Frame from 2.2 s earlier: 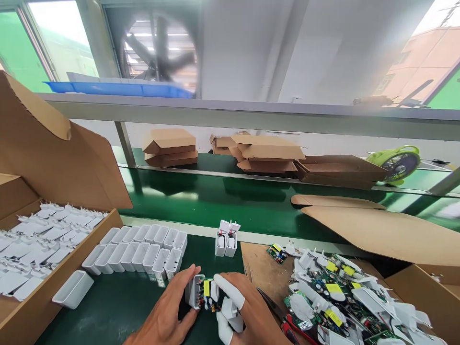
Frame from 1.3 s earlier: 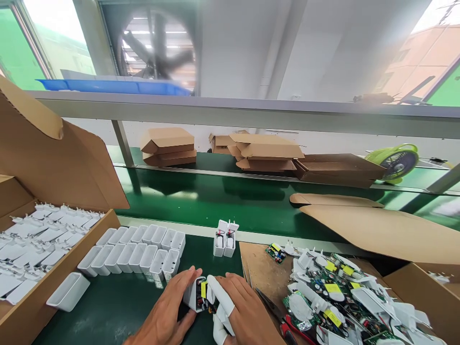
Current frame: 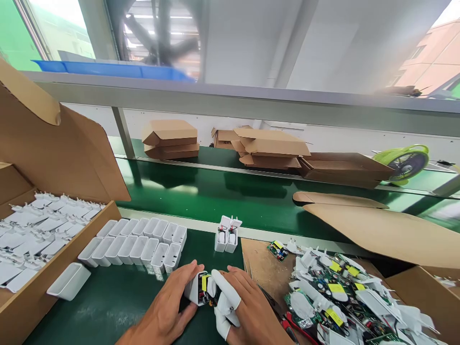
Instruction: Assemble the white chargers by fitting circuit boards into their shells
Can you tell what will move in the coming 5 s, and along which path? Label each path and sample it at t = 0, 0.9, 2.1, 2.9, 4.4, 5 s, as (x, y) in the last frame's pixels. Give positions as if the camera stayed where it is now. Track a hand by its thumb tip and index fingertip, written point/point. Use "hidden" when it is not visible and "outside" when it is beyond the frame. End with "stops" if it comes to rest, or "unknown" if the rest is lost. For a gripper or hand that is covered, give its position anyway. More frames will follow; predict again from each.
white charger shell: (194, 288) (203, 293) (200, 295) (205, 289) (207, 284) (202, 294)
circuit board with white plug cap: (207, 288) (203, 297) (199, 284) (205, 282) (207, 275) (203, 281)
left hand: (192, 298)/(196, 264) (195, 304)/(206, 278) (187, 284)/(190, 285) (194, 294)/(208, 287) (195, 296)/(201, 270) (202, 307)/(196, 269)
right hand: (231, 306)/(210, 272) (226, 297)/(212, 279) (214, 310)/(194, 296) (221, 316)/(201, 295) (218, 301)/(201, 283) (209, 287)/(199, 281)

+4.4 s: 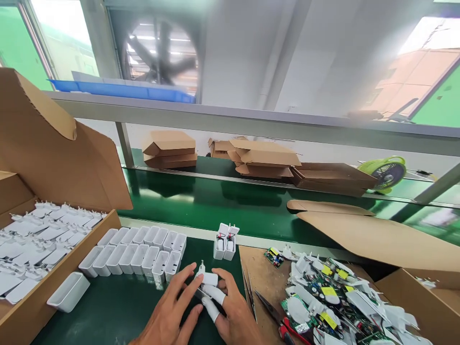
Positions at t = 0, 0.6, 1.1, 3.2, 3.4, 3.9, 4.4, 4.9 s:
white charger shell: (206, 290) (202, 300) (201, 296) (210, 248) stops
circuit board with white plug cap: (206, 281) (203, 286) (201, 291) (211, 241) stops
white charger shell: (68, 291) (68, 291) (68, 291) (192, 304) (188, 302) (182, 309) (191, 300) (191, 298)
circuit board with white plug cap: (274, 257) (274, 257) (274, 257) (273, 257) (255, 264) (209, 296) (211, 296) (204, 297)
left hand: (195, 302)/(201, 275) (202, 313)/(196, 274) (204, 313)/(195, 272) (194, 316)/(186, 319) (193, 317)/(188, 320) (193, 337)/(192, 298) (190, 317)/(190, 273) (185, 308)/(190, 273)
right hand: (217, 307)/(201, 289) (209, 292)/(198, 287) (209, 290)/(199, 292) (269, 255)/(267, 249) (257, 275)/(248, 254) (225, 313)/(209, 277) (227, 309)/(217, 273) (222, 321)/(203, 281)

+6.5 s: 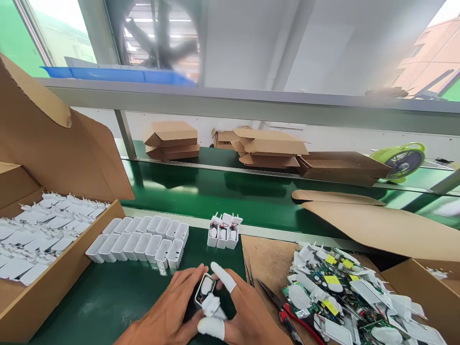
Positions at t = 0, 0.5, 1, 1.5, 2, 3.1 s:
white charger shell: (205, 291) (205, 287) (205, 291) (203, 286) (207, 276) (205, 287)
circuit board with white plug cap: (207, 290) (201, 285) (202, 280) (202, 278) (211, 269) (207, 283)
left hand: (199, 307)/(202, 266) (195, 292)/(201, 274) (206, 289)/(212, 285) (202, 279)/(208, 256) (189, 278)/(198, 266) (199, 294)/(198, 264)
right hand: (211, 309)/(206, 270) (211, 293)/(203, 286) (218, 307)/(201, 285) (217, 306)/(200, 294) (223, 292)/(205, 274) (213, 274)/(205, 276)

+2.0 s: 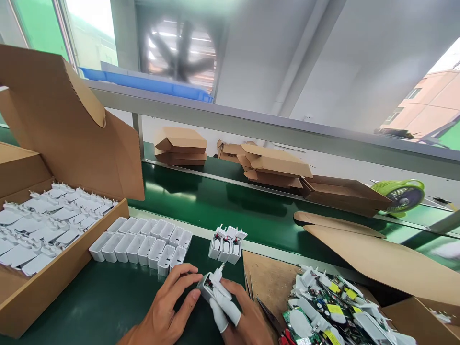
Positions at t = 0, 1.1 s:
white charger shell: (208, 289) (208, 301)
circuit board with white plug cap: (213, 283) (209, 297)
left hand: (193, 290)/(203, 279) (199, 308)/(203, 276)
right hand: (223, 308)/(208, 287) (217, 289)/(207, 290)

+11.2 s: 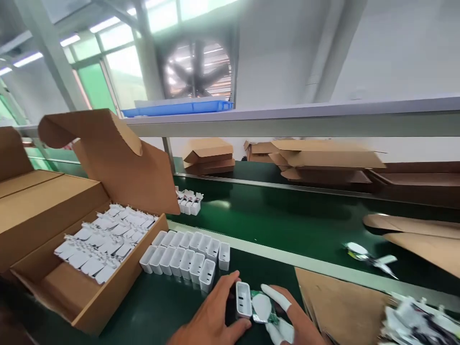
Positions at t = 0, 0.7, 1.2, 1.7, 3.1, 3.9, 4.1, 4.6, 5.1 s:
white charger shell: (244, 299) (244, 308) (237, 310) (237, 309) (236, 315) (240, 320) stops
circuit board with white plug cap: (262, 308) (261, 324) (260, 341) (259, 343) (258, 324) (256, 325) stops
left hand: (244, 326)/(238, 273) (240, 322)/(240, 282) (245, 329)/(239, 283) (234, 329)/(238, 280) (234, 323)/(243, 295) (235, 322)/(247, 298) (235, 322)/(246, 298) (239, 321)/(247, 300) (239, 329)/(248, 303)
right hand: (274, 327)/(261, 289) (276, 319)/(267, 305) (282, 325)/(271, 297) outside/(257, 322) outside/(260, 307) outside/(255, 300) outside/(256, 300) outside/(253, 312) outside/(254, 309)

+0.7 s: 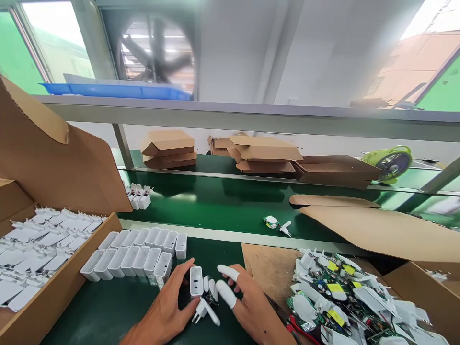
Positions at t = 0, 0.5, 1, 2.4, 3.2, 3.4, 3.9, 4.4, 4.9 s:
white charger shell: (196, 282) (190, 286) (191, 284) (190, 290) (192, 293) (192, 294) (191, 292) (192, 294) (211, 297)
circuit board with white plug cap: (209, 290) (208, 304) (208, 306) (205, 291) (204, 292) (204, 292) (203, 292) (202, 293) (213, 306)
left hand: (193, 294)/(194, 260) (197, 298)/(193, 261) (187, 302)/(192, 259) (188, 297)/(196, 271) (188, 295)/(199, 273) (189, 296)/(198, 273) (192, 294)/(199, 274) (191, 300)/(200, 276) (187, 272)/(205, 251)
right hand: (221, 282)/(215, 273) (225, 286)/(219, 267) (228, 318)/(207, 289) (220, 313)/(206, 277) (220, 318)/(204, 272) (221, 317)/(205, 272) (223, 325)/(202, 283) (217, 319)/(203, 279) (225, 318)/(207, 286)

